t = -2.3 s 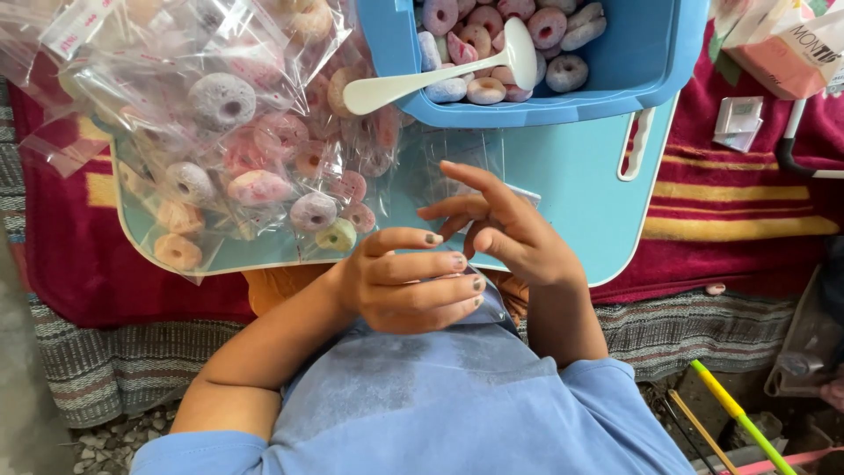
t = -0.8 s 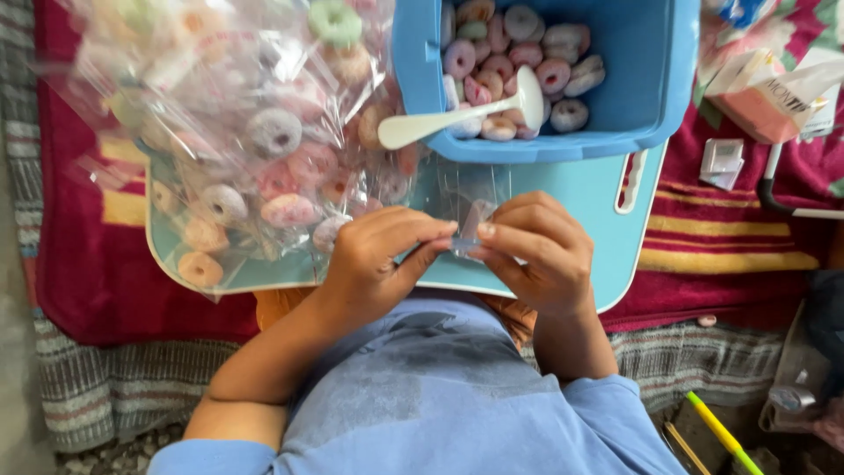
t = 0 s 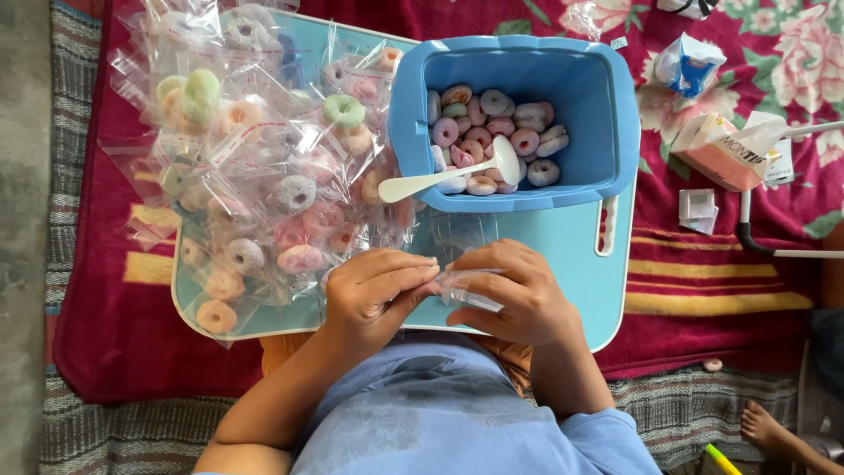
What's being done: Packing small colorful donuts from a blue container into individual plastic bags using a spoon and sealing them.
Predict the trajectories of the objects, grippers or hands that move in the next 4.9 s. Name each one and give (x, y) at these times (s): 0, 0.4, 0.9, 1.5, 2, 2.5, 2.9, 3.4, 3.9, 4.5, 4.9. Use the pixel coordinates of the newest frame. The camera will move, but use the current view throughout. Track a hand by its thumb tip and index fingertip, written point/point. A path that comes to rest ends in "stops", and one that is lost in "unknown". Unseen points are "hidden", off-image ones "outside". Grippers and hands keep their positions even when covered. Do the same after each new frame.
white plastic spoon: (455, 173) (455, 173) (455, 173) (513, 161) (611, 102) (584, 107) (523, 118) (491, 118) (523, 120) (533, 119) (530, 118)
small clear plastic bag: (455, 285) (449, 285) (428, 273) (418, 301) (406, 287) (422, 272) (425, 280) (431, 289) (439, 295) (442, 310) (444, 308)
left hand: (437, 280)/(432, 276) (453, 307)/(481, 310) (424, 268)/(420, 275) (417, 304)/(404, 305) (400, 304)/(385, 299) (414, 291)/(397, 289) (420, 299)/(400, 298) (423, 308)/(408, 303) (441, 314)/(419, 315) (440, 330)/(428, 330) (443, 329)/(428, 329)
right hand: (442, 305)/(452, 287) (451, 278)/(451, 285) (450, 262)/(448, 239) (514, 160)/(499, 153) (680, 113)/(685, 112) (651, 141)/(671, 133) (568, 161)/(585, 158) (501, 188)/(473, 205) (559, 148)/(551, 154) (573, 129)/(563, 138) (560, 132)/(550, 133)

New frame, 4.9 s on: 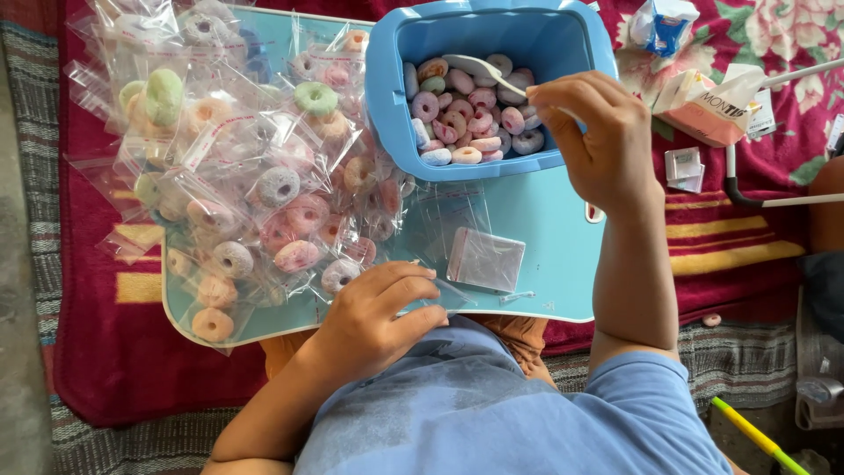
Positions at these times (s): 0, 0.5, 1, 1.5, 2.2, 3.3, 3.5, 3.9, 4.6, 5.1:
white plastic spoon: (512, 87) (530, 78) (534, 78) (567, 84) (554, 120) (535, 123) (533, 124) (554, 158) (552, 215) (546, 129)
small clear plastic bag: (446, 289) (449, 287) (441, 270) (441, 235) (435, 221) (428, 213) (426, 211) (432, 216) (431, 225) (425, 223)
pale pink mini donut: (460, 80) (473, 81) (472, 84) (492, 84) (470, 138) (453, 140) (452, 132) (440, 159) (431, 233) (421, 243)
left hand: (448, 309)/(432, 311) (448, 307)/(432, 308) (441, 288)/(430, 287) (434, 246)/(422, 252) (434, 239)/(421, 244) (426, 227)/(415, 234) (425, 227)/(413, 232) (432, 233)/(417, 237) (432, 232)/(426, 229) (425, 245)/(414, 244)
right hand: (543, 99)/(533, 101) (594, 60)/(603, 57) (607, 57)/(616, 52) (649, 78)/(666, 63) (634, 93)/(654, 87) (619, 103)/(636, 92) (616, 102)/(638, 88) (677, 150)/(721, 131) (659, 241)/(710, 240) (625, 171)/(633, 162)

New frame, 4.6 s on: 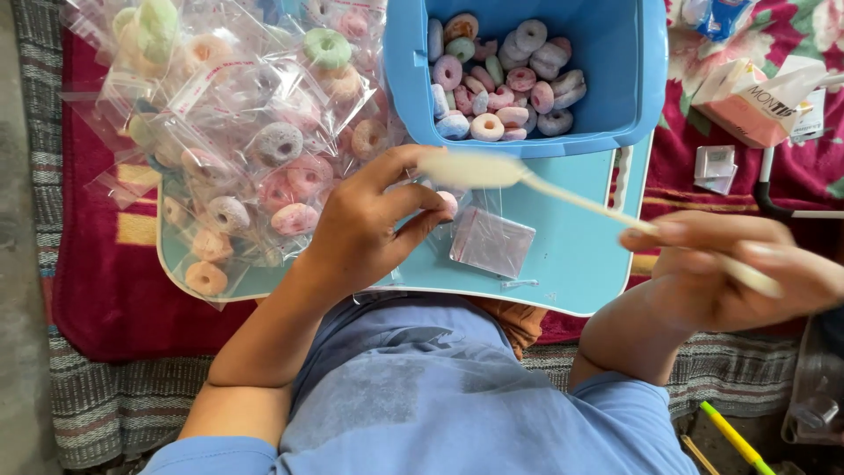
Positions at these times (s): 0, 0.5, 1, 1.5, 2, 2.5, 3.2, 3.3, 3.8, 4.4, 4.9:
white plastic spoon: (580, 202) (587, 104) (571, 87) (512, 96) stops
small clear plastic bag: (446, 198) (439, 195) (420, 201) (443, 222) (419, 242) (411, 241) (354, 168) stops
pale pink mini donut: (444, 206) (432, 215) (419, 217) (439, 237) (412, 258) (405, 251) (353, 168) stops
left hand: (446, 206)/(441, 202) (437, 218)/(425, 216) (418, 204)/(407, 205) (433, 244)/(434, 233) (415, 278)/(395, 249) (398, 256)/(371, 205) (382, 286)/(339, 246) (409, 291)/(413, 268) (465, 276)/(463, 255) (467, 261)/(470, 228) (432, 211)/(461, 208)
right hand: (697, 243)/(758, 249) (671, 161)/(681, 151) (571, 149)/(566, 144) (493, 274)/(503, 251) (430, 254)/(464, 196) (429, 244)/(447, 205) (406, 191)/(415, 144) (432, 205)/(433, 182) (466, 214)/(471, 191) (504, 200)/(488, 187) (480, 315)/(474, 267)

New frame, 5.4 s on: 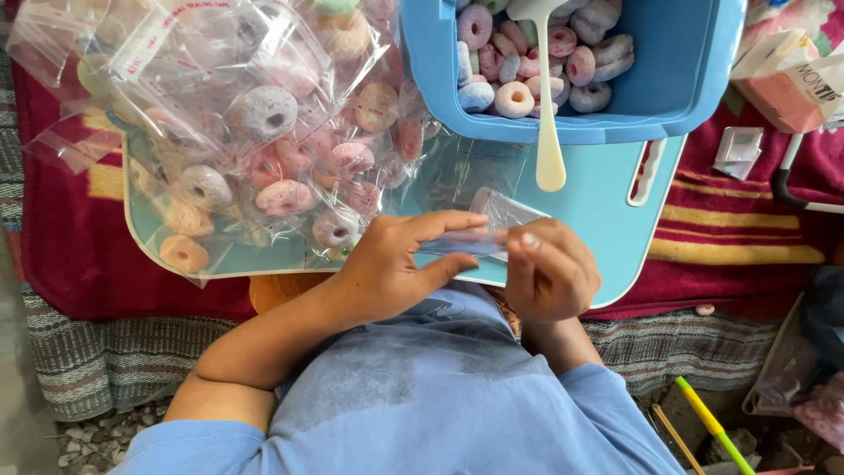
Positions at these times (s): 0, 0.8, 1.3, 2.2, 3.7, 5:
white plastic spoon: (545, 86) (545, 86) (545, 86) (715, 63) (742, 17) (662, 21)
small clear plastic bag: (468, 241) (475, 233) (443, 209) (447, 215) (444, 220) (449, 225)
left hand: (471, 259)/(483, 226) (477, 234)/(473, 191) (440, 215)/(431, 230) (452, 231)/(441, 241) (444, 236)/(436, 242) (445, 245)/(438, 248)
right hand: (513, 243)/(517, 236) (485, 234)/(480, 242) (543, 239)/(543, 239) (771, 119)/(801, 78) (818, 66)/(794, 31) outside

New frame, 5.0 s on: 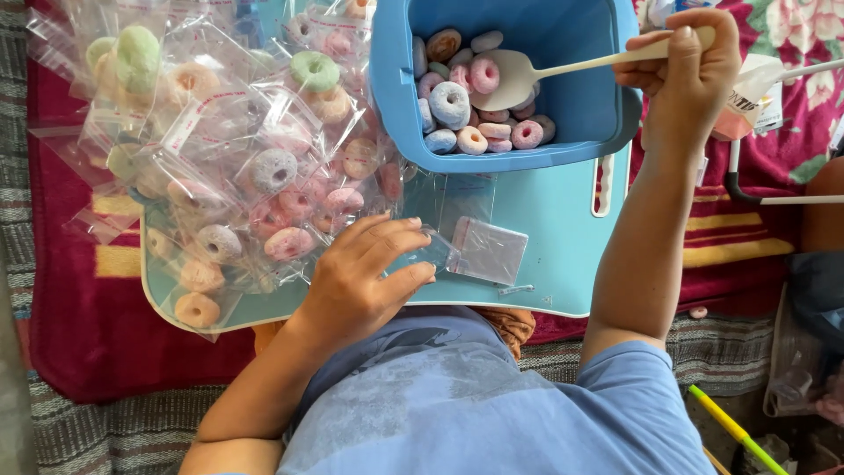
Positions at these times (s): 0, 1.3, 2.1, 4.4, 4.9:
white plastic spoon: (580, 66) (577, 247) (516, 151) stops
small clear plastic bag: (433, 248) (431, 224) (423, 207) hidden (296, 19)
pink mini donut: (484, 75) (428, 233) (422, 223) hidden hidden
left hand: (431, 267)/(426, 269) (429, 239)/(421, 240) (425, 232)/(419, 230) unknown
right hand: (684, 29)/(670, 28) (768, 377)/(763, 335) (501, 290)/(518, 213) (578, 229)/(591, 210) (579, 217)/(587, 201)

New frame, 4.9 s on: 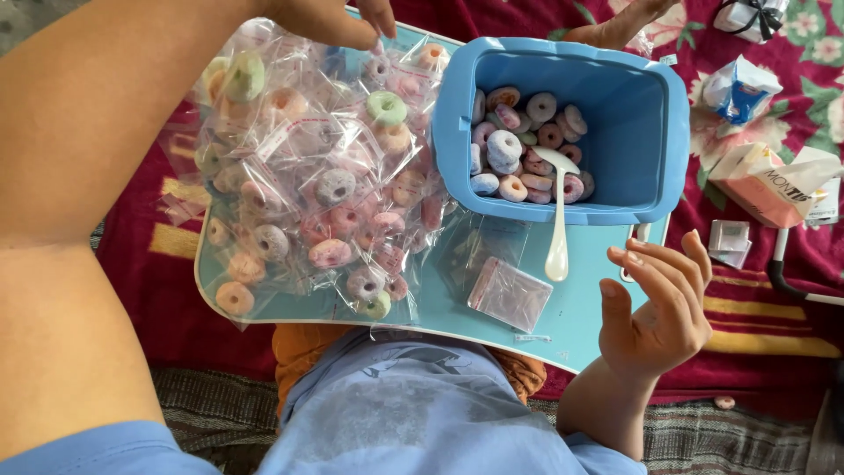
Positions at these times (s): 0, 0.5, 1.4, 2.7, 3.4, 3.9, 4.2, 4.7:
small clear plastic bag: hidden hidden (514, 290) (497, 284) (485, 268) (480, 291) (486, 288) (487, 296)
right hand: (612, 281)/(622, 267) (594, 259)/(587, 248) (618, 278)/(614, 268) (527, 281)/(535, 240) (530, 273)/(511, 245) (495, 288)/(492, 280) (479, 310)/(499, 279) (487, 303)/(485, 310)

